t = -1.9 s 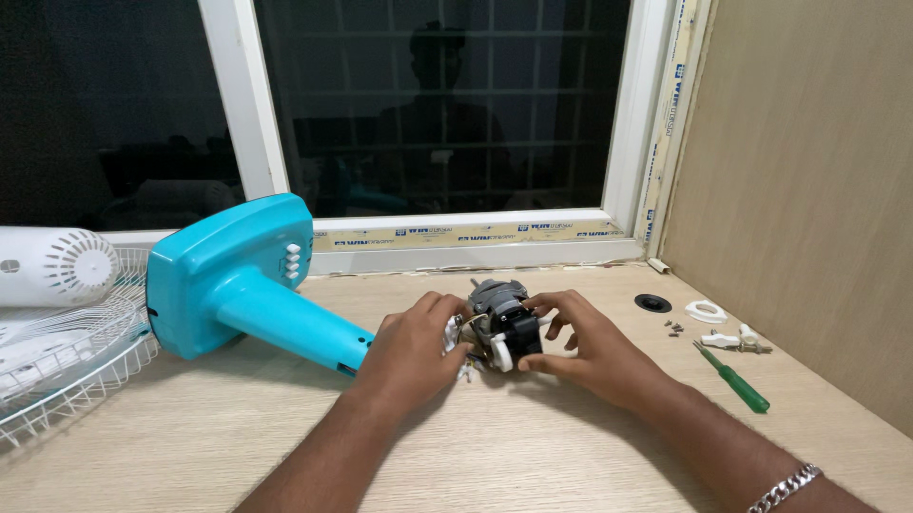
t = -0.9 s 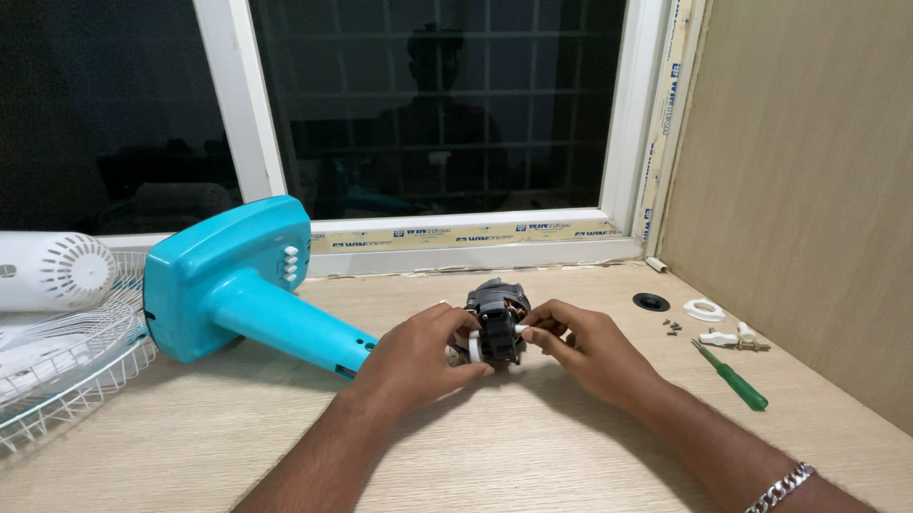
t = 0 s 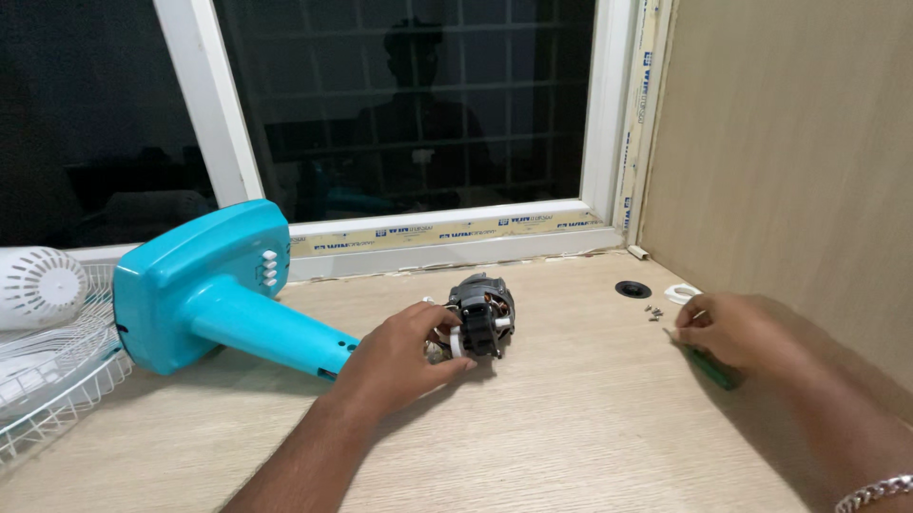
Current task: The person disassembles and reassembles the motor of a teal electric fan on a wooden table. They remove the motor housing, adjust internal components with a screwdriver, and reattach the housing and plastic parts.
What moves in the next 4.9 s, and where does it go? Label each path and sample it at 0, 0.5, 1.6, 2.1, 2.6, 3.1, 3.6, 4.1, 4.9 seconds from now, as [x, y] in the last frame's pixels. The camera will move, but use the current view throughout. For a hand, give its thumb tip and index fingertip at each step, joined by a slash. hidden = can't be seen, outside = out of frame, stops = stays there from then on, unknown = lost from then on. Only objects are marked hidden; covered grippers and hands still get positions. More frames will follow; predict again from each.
grey and black fan motor: [481, 316] [463, 312] [311, 325] [311, 325] [433, 314] [464, 328] [471, 324] [479, 317] [478, 320]
white plastic oscillation knob pin: [717, 316] [717, 316] [717, 316] [632, 277] [561, 244] [505, 324] [496, 331] [512, 321] [514, 324]
green-handled screwdriver: [702, 361] [682, 366] stops
left hand: [466, 369]/[451, 329] [468, 316]/[448, 280] [558, 295]/[541, 275] [503, 247]/[488, 225] [464, 352]/[442, 301] [478, 392]/[470, 313] [485, 380]/[480, 314] [490, 367]/[470, 302] [486, 370]/[462, 308]
right hand: [677, 334]/[681, 333] [697, 295]/[680, 284] [586, 279]/[583, 260] [595, 283]/[591, 285] [563, 258]/[569, 258] [513, 312]/[510, 325] [511, 326]/[512, 332] [531, 302]/[519, 312] [538, 322]/[536, 313]

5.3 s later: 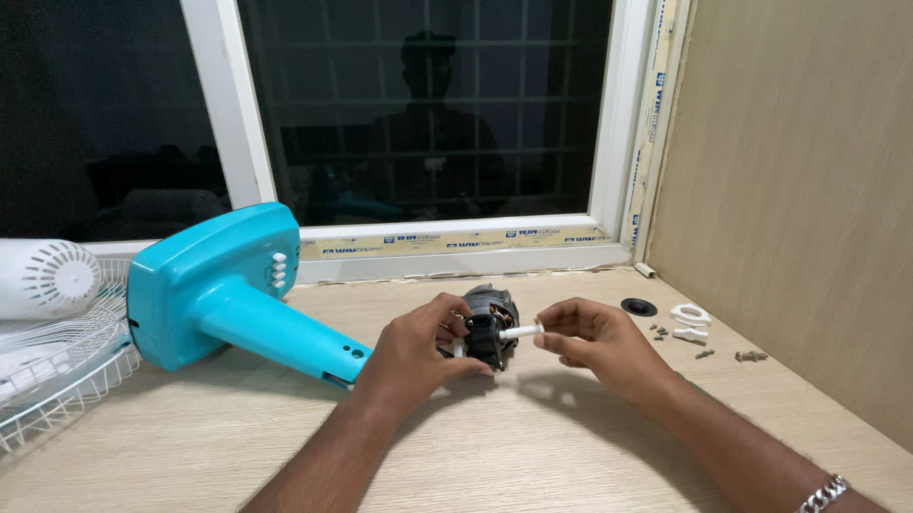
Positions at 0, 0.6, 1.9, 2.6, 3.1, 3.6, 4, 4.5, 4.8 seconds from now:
right hand: [541, 338]/[539, 326] [545, 329]/[533, 318] [540, 342]/[539, 317] [541, 334]/[533, 322] [540, 344]/[533, 324] [540, 341]/[535, 320] [539, 340]/[530, 320] [533, 337]/[525, 312] [532, 331]/[526, 312]

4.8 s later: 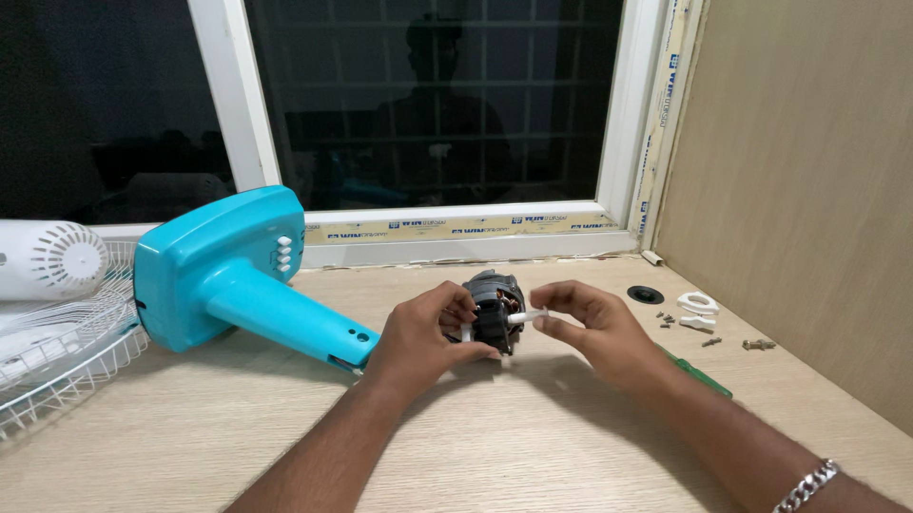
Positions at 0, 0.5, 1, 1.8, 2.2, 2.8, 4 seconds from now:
left hand: [496, 359]/[473, 313] [500, 360]/[476, 315] [500, 358]/[477, 314] [499, 359]/[477, 315] [497, 357]/[477, 319] [494, 353]/[476, 321] [276, 306]/[204, 366]
right hand: [538, 320]/[533, 300] [548, 320]/[542, 302] [551, 315]/[542, 306] [548, 319]/[538, 307] [557, 312]/[547, 306] [554, 319]/[549, 305] [469, 330]/[484, 259]

